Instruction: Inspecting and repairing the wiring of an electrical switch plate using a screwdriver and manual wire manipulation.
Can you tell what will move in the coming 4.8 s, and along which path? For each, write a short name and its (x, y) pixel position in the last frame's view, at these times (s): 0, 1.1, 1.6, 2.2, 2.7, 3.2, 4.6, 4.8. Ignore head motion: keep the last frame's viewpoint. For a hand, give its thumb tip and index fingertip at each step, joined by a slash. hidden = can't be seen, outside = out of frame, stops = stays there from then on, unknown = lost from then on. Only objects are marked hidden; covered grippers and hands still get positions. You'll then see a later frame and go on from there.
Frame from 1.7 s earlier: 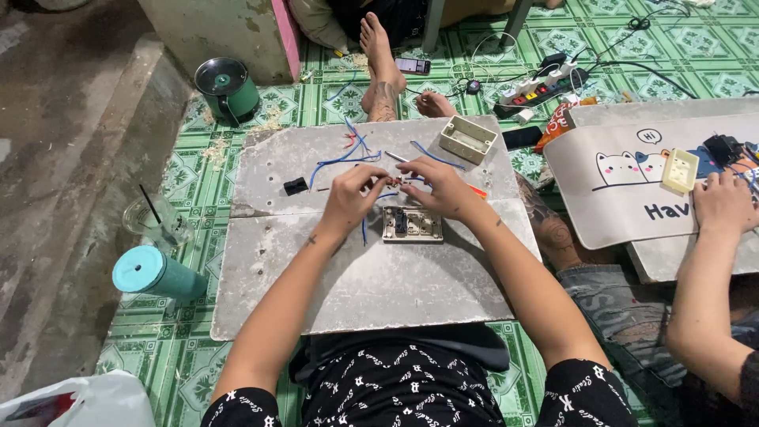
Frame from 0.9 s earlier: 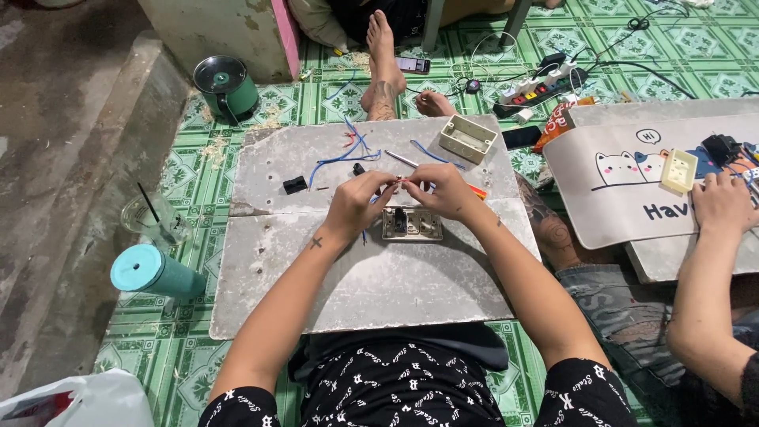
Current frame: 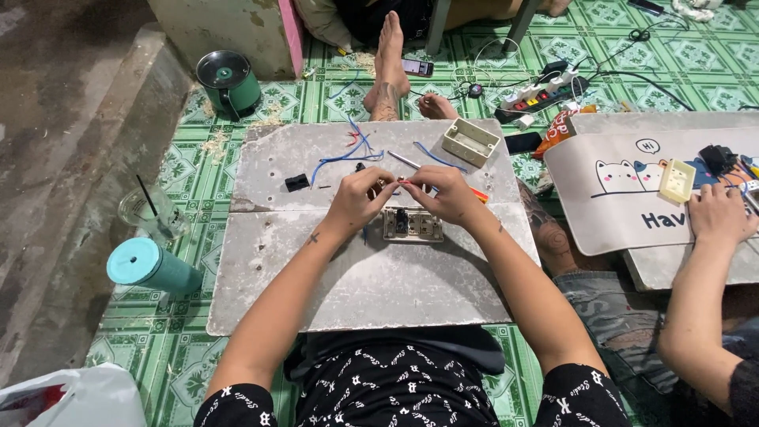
short red wire with brass terminal: (400, 181) (399, 196) (397, 204) (399, 204) (400, 184) (400, 183) (401, 210) (401, 211)
left hand: (397, 182)/(398, 182) (391, 206)/(397, 202) (387, 212)/(394, 208) (390, 208)/(394, 208) (396, 195)/(402, 192) (395, 185)/(400, 195) (363, 173)/(373, 172) (363, 175)/(373, 172)
right hand: (407, 184)/(404, 188) (410, 192)/(408, 189) (407, 208)/(404, 204) (409, 207)/(405, 203) (409, 190)/(404, 186) (407, 185)/(403, 184) (406, 214)/(401, 210) (403, 215)/(400, 211)

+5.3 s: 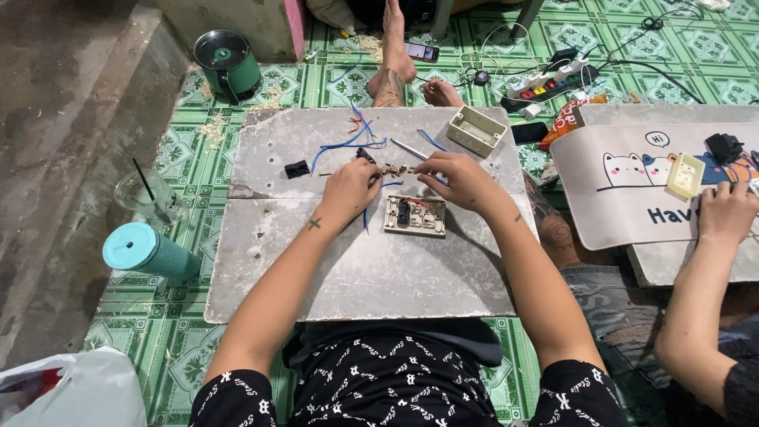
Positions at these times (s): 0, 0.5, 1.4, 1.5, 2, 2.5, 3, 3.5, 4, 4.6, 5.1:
red and yellow screwdriver: (425, 157) (425, 157) (450, 167) (447, 170) (449, 174) (451, 170) (435, 167) (448, 173) (425, 174) (422, 165) (451, 155)
left hand: (376, 179)/(379, 176) (375, 181)/(376, 176) (409, 190)/(408, 176) (415, 207)/(412, 190) (410, 226)/(409, 205) (406, 226)/(409, 202) (412, 215)/(414, 193) (396, 180)/(401, 176) (381, 163)/(391, 144) (361, 157)/(378, 152) (337, 142)/(348, 140)
right hand: (419, 178)/(418, 178) (418, 179)/(417, 175) (419, 173)/(417, 169) (426, 172)/(426, 168) (432, 173)/(428, 166) (436, 171)/(428, 165) (436, 181)/(433, 178) (449, 178)/(446, 163) (430, 177)/(422, 162) (433, 168)/(426, 157) (453, 158)/(451, 144)

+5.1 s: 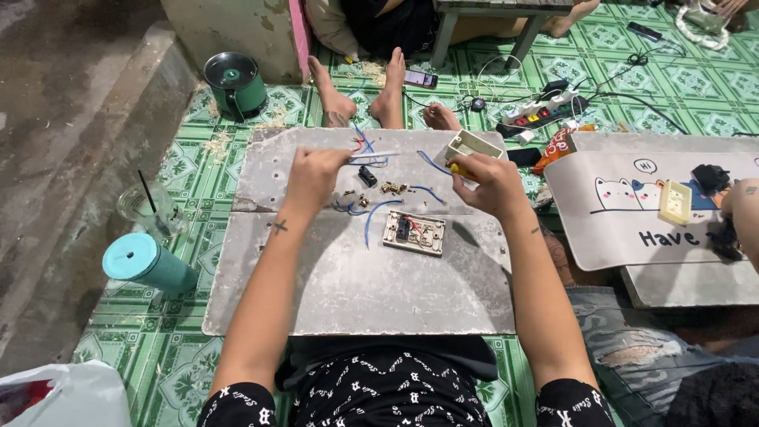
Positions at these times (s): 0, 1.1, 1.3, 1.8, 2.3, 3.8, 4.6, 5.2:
cream switch plate with black switch module: (414, 232) (414, 232) (414, 232) (414, 232) (414, 232) (415, 232) (413, 211) (414, 215)
red and yellow screwdriver: (457, 168) (412, 196) (410, 194) (401, 197) (435, 176) (441, 181) (470, 196) (470, 196)
short red wire with brass terminal: (414, 227) (414, 227) (414, 227) (414, 227) (414, 227) (412, 222) (410, 201) (414, 206)
left hand: (343, 158)/(354, 156) (389, 171)/(389, 169) (394, 176)/(395, 173) (407, 185)/(412, 183) (407, 200)/(412, 186) (405, 243)/(410, 219) (410, 214)/(410, 186) (405, 198)/(409, 191)
right hand: (454, 176)/(452, 162) (410, 200)/(405, 186) (409, 199)/(403, 184) (409, 197)/(406, 203) (436, 180)/(434, 169) (432, 203)/(432, 201) (418, 203)/(418, 196) (413, 202)/(411, 197)

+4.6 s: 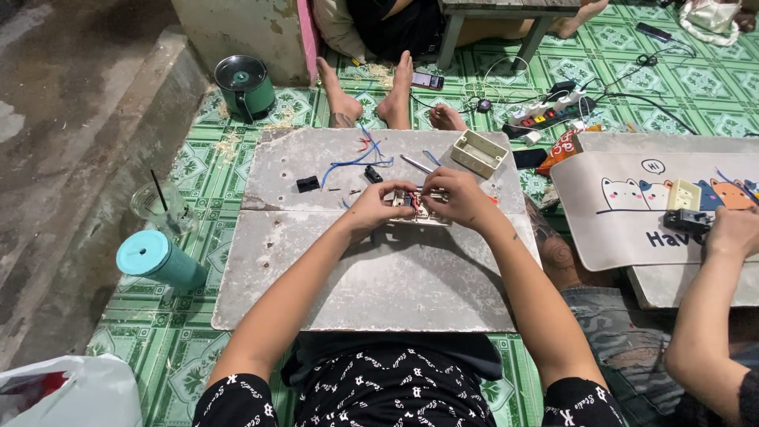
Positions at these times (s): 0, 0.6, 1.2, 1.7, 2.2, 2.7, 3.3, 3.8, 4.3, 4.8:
left hand: (415, 212)/(415, 185) (410, 197)/(414, 190) (411, 198)/(415, 190) (411, 197)/(415, 192) (411, 195)/(412, 190) (409, 189)/(410, 184) (401, 184)/(404, 174) (406, 192)/(410, 183) (408, 194)/(410, 183) (412, 197)/(412, 189)
right hand: (423, 201)/(423, 194) (418, 200)/(416, 196) (419, 200)/(418, 196) (419, 203)/(417, 197) (420, 196)/(418, 194) (448, 169)/(448, 175) (424, 188)/(421, 181) (411, 212)/(413, 196) (419, 195)/(414, 188) (420, 199)/(420, 191)

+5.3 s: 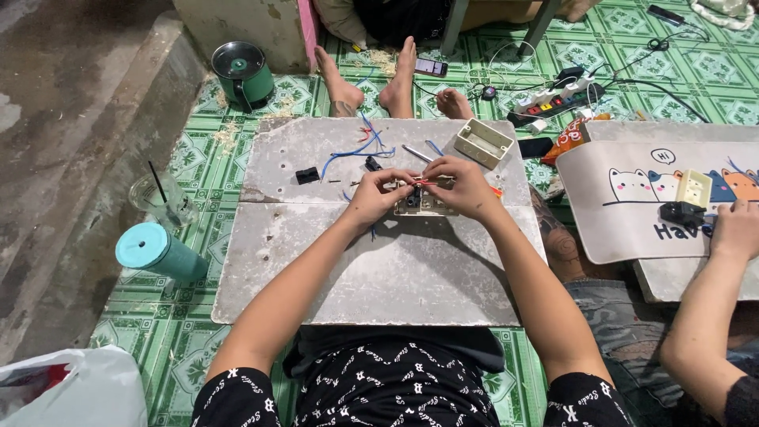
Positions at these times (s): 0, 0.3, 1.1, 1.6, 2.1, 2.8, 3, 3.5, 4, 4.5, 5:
cream switch plate with black switch module: (422, 199) (419, 180) (394, 152) (399, 171) (399, 172) (399, 174) (399, 174) (400, 175) (400, 174) stops
red and yellow screwdriver: (428, 160) (461, 177) (480, 129) (538, 75) (475, 112) (462, 115) (462, 113) (463, 113) (463, 110) (466, 109) (457, 106)
short red wire with brass terminal: (421, 181) (407, 166) (373, 141) (382, 158) stops
left hand: (414, 188)/(415, 179) (403, 175)/(403, 167) (367, 154)/(364, 149) (376, 167)/(376, 160) stops
right hand: (425, 186)/(423, 179) (460, 162)/(453, 151) (480, 140)/(498, 119) (570, 62)/(598, 35) (502, 100)/(519, 72) (478, 104)/(496, 74) (478, 101)/(496, 71) (484, 95)/(500, 72) (484, 92)/(502, 70) (484, 89)/(504, 68) (498, 79)/(499, 30)

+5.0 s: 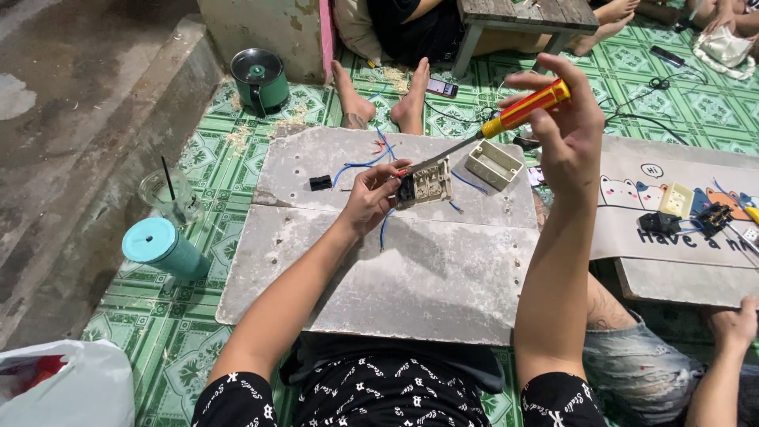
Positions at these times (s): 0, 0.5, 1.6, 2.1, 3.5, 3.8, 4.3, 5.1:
red and yellow screwdriver: (490, 128) (484, 128) (486, 127) (487, 126) (481, 124) (479, 119) stops
short red wire with brass terminal: (402, 172) (399, 171) (399, 168) (401, 170) (399, 165) (398, 163) (395, 165) (392, 158)
left hand: (398, 182)/(398, 176) (396, 179)/(397, 176) (395, 179)/(396, 174) (396, 180)/(396, 176) (394, 178)/(394, 172) (393, 176)/(394, 165) (395, 168)/(395, 160) (395, 166)/(393, 158)
right hand: (534, 107)/(538, 61) (524, 104)/(542, 59) (530, 112)/(548, 49) (525, 104)/(540, 56) (520, 97)/(539, 56) (522, 93)/(537, 52) (517, 101)/(534, 56) (519, 102)/(538, 58)

